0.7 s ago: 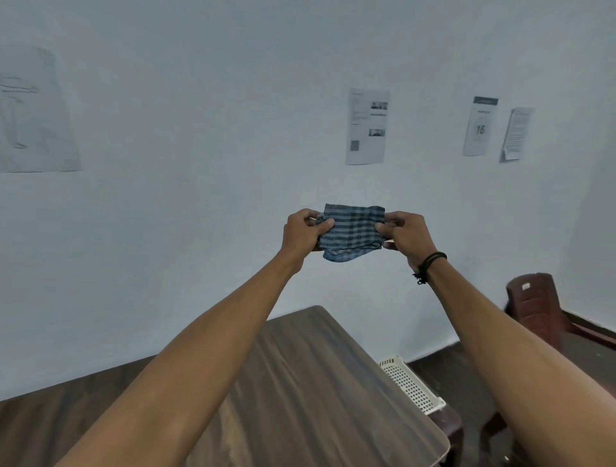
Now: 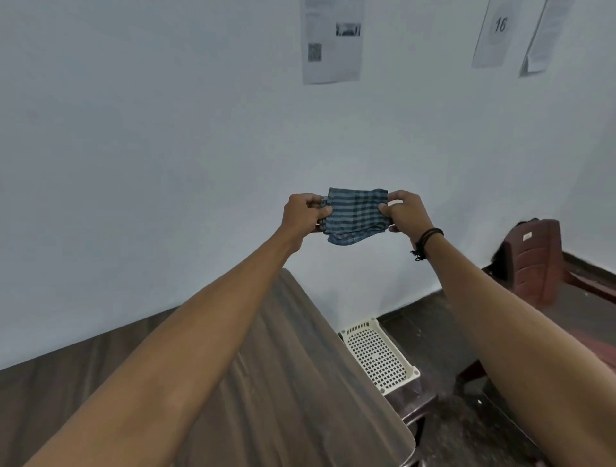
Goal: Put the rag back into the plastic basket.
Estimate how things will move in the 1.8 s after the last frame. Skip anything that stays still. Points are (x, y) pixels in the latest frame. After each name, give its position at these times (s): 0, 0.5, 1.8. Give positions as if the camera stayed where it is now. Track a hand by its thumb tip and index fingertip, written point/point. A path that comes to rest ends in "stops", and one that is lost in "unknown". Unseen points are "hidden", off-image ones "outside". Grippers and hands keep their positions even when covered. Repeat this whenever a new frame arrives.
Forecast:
blue striped rag: (355, 215) (383, 265) (368, 337)
left hand: (329, 212)/(328, 207) (366, 264)/(363, 263) (351, 335)/(347, 331)
right hand: (382, 206)/(383, 203) (398, 256)/(400, 255) (378, 328)/(379, 326)

